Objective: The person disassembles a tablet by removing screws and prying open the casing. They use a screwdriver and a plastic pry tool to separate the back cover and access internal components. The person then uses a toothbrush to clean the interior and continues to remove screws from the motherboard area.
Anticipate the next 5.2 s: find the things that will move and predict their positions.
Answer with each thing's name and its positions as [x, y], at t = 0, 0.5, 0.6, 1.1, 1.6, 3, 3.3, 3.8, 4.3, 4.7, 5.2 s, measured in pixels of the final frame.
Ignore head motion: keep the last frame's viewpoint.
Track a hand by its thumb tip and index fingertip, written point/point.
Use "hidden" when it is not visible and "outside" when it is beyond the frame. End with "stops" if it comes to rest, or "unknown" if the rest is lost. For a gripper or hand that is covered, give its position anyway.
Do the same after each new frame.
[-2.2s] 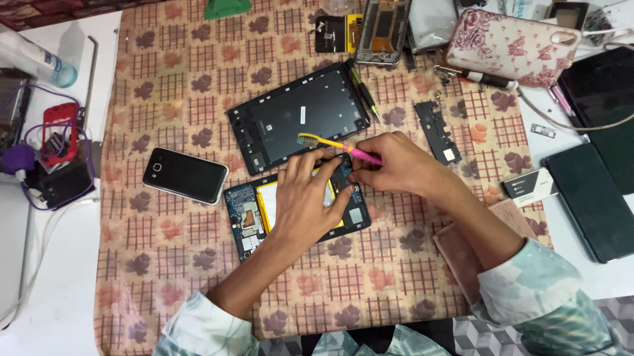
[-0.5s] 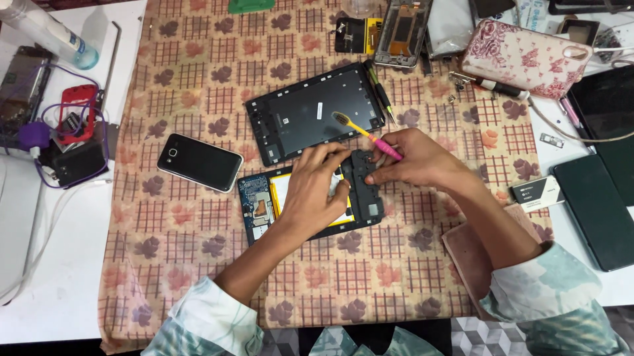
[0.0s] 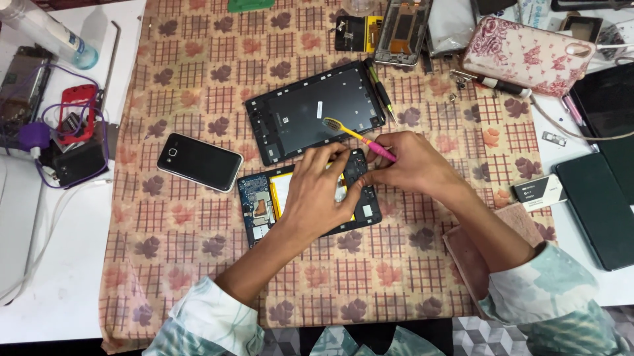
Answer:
yellow and pink toothbrush: [369, 143] [367, 142] [368, 142] [367, 144] [368, 148] [351, 161] [356, 159] [376, 117] [372, 123] [378, 119] [372, 122]
narrow black plastic board cover: [363, 188] [365, 191] [366, 192] [367, 187] [365, 188] [368, 204] [366, 211] [372, 176] [366, 181] stops
opened tablet with exposed battery: [310, 200] [310, 200] [310, 200] [310, 200] [310, 200] [316, 212] [313, 225] [315, 195] [308, 201] stops
left hand: [357, 185]/[347, 150] [361, 192]/[348, 153] [363, 191]/[348, 152] [373, 213]/[348, 155] [364, 216]/[346, 153] [368, 232]/[341, 173] [363, 241]/[334, 173] [366, 188]/[342, 141] [348, 161]/[338, 144] [357, 168]/[342, 153] [350, 164]/[337, 148]
right hand: [366, 182]/[375, 165] [369, 167]/[375, 165] [365, 163]/[378, 165] [365, 167]/[372, 161] [375, 193]/[378, 166] [368, 210]/[361, 156] [369, 212]/[361, 161] [363, 158]/[360, 138] [365, 156]/[359, 144] [363, 155]/[359, 147] [362, 150]/[357, 147]

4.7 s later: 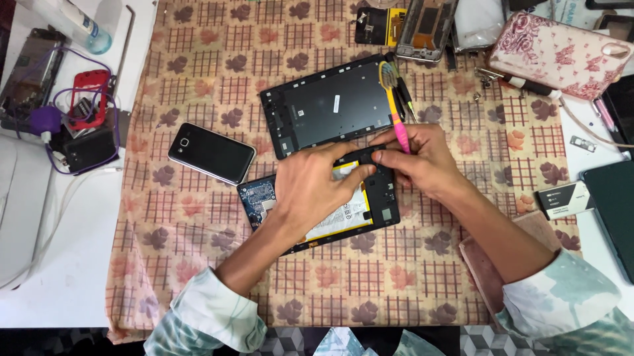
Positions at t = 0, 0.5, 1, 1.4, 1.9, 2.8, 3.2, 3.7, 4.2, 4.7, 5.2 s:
yellow and pink toothbrush: [396, 118] [390, 121] [387, 122] [385, 118] [358, 152] [412, 100] [415, 99] [414, 103] [412, 105] stops
narrow black plastic board cover: [380, 185] [380, 185] [379, 187] [379, 188] [372, 188] [407, 149] [411, 147] [412, 149] [410, 150] stops
left hand: [372, 169]/[356, 152] [365, 164]/[351, 147] [364, 170]/[351, 148] [364, 176]/[355, 148] [340, 177]/[342, 172] [361, 191]/[364, 186] [369, 194]/[370, 189] [361, 200]/[371, 194] [363, 202]/[371, 195] [365, 207]/[364, 192] [371, 203]/[373, 195]
right hand: [378, 155]/[374, 146] [377, 150]/[372, 146] [379, 159]/[369, 148] [379, 146]/[367, 144] [367, 210]/[367, 154] [405, 128]/[406, 126] [407, 127]/[409, 123] [404, 130]/[405, 124] [403, 132]/[403, 128] [401, 135]/[403, 129] [399, 138]/[399, 131]

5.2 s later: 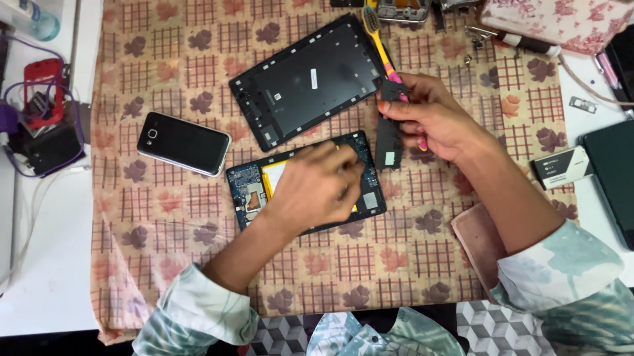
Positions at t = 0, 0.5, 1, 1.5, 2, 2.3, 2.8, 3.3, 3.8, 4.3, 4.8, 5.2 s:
yellow and pink toothbrush: [392, 73] [390, 77] [377, 97] [425, 57] [419, 59] [404, 75] [370, 105] [364, 114] [408, 73] [376, 114] [489, 52] [489, 52]
narrow black plastic board cover: [390, 125] [390, 129] [372, 142] [413, 108] [401, 117] [392, 138] [393, 174] stops
black and green screwdriver: [382, 52] [382, 52] [382, 52] [382, 52] [382, 52] [382, 52] [382, 52] [382, 52] [382, 52] [382, 52] [382, 52] [402, 62]
left hand: [354, 181]/[357, 173] [361, 163]/[349, 159] [341, 147]/[339, 120] [356, 172]/[361, 126] [361, 176]/[360, 120] [363, 174]/[340, 104] [349, 152]/[331, 103] [352, 144]/[339, 131] [353, 153]/[339, 110] [356, 162]/[349, 110] [365, 185]/[351, 111] [365, 184]/[354, 112]
right hand: [382, 108]/[383, 100] [379, 114]/[377, 101] [366, 134]/[366, 125] [412, 79]/[414, 84] [396, 88]/[395, 76] [386, 111]/[388, 105] [366, 136]/[380, 127] [369, 140]/[387, 137] [397, 97]/[391, 104] [377, 147]/[384, 137] [418, 79]/[429, 64] [418, 95]/[429, 88]

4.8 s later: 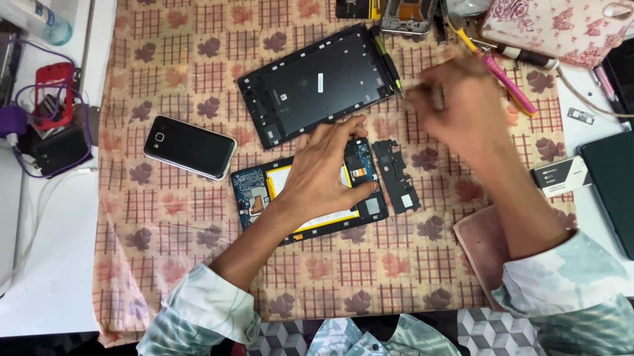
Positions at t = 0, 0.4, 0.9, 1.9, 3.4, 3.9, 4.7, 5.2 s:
narrow black plastic board cover: [396, 176] [396, 176] [396, 176] [396, 176] [397, 177] [376, 174] [367, 182] [367, 182]
black and green screwdriver: [388, 63] [408, 71] [424, 48] [411, 153] [419, 145] [421, 126] [403, 147] [401, 149]
left hand: [370, 190]/[357, 117] [370, 188]/[360, 119] [366, 190]/[362, 121] [362, 187]/[359, 120] [346, 175]/[347, 113] [345, 167]/[344, 106] [357, 182]/[348, 111] [375, 210]/[352, 117]
right hand: [422, 88]/[433, 74] [422, 103]/[433, 96] [433, 80]/[436, 94] [388, 182]/[381, 176] [392, 169]/[399, 139] [376, 147]/[391, 132] [372, 173]/[369, 147] [374, 175]/[368, 147]

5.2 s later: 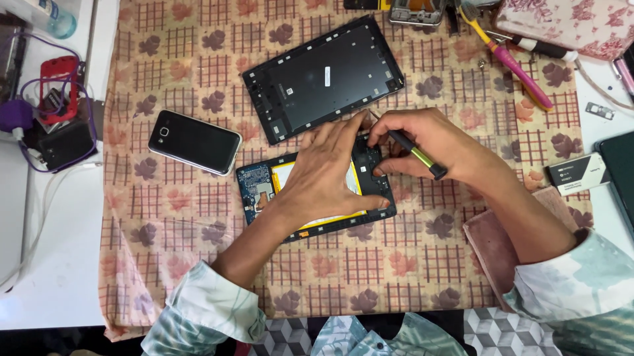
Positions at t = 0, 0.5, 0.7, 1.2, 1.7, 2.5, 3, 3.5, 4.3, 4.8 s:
black and green screwdriver: [408, 145] [409, 146] [412, 146] [412, 134] [413, 128] [420, 92] [432, 70] [399, 96] [391, 101] [399, 97]
left hand: [381, 208]/[358, 113] [384, 210]/[364, 118] [382, 207]/[359, 109] [369, 167]/[342, 102] [363, 157]/[344, 102] [357, 158]/[356, 112] [343, 143]/[311, 91] [344, 144]/[325, 97] [352, 149]/[334, 99] [341, 135]/[309, 86]
right hand: [380, 172]/[374, 144] [379, 174]/[372, 143] [389, 183]/[374, 141] [378, 142]/[386, 131] [372, 139]/[381, 131] [401, 102]/[394, 98] [426, 72]/[431, 62] [395, 101]/[425, 84] [389, 106]/[416, 91] [397, 100]/[428, 82]

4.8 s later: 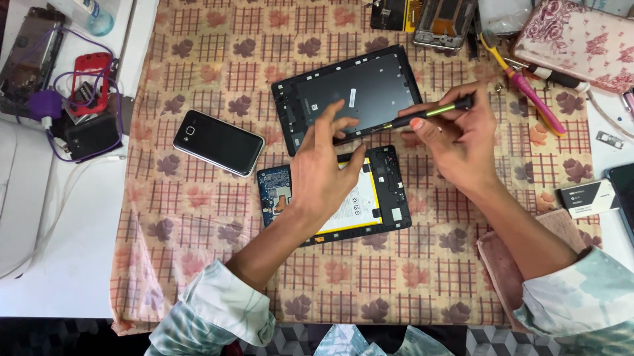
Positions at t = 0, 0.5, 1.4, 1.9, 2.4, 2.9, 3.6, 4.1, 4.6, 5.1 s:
black and green screwdriver: [419, 116] [418, 119] [414, 125] [409, 133] [415, 122] [410, 126] [416, 126] stops
left hand: [362, 147]/[337, 99] [370, 149]/[347, 105] [363, 152]/[345, 106] [364, 154]/[345, 101] [351, 145]/[336, 100] [347, 147]/[338, 105] [350, 157]/[349, 109] [354, 166]/[356, 109] stops
right hand: [418, 118]/[447, 103] [421, 118]/[440, 103] [412, 128]/[437, 110] [398, 146]/[432, 107] [408, 132]/[442, 94] [401, 137]/[430, 107] [410, 133]/[443, 97] [414, 127]/[444, 91] stops

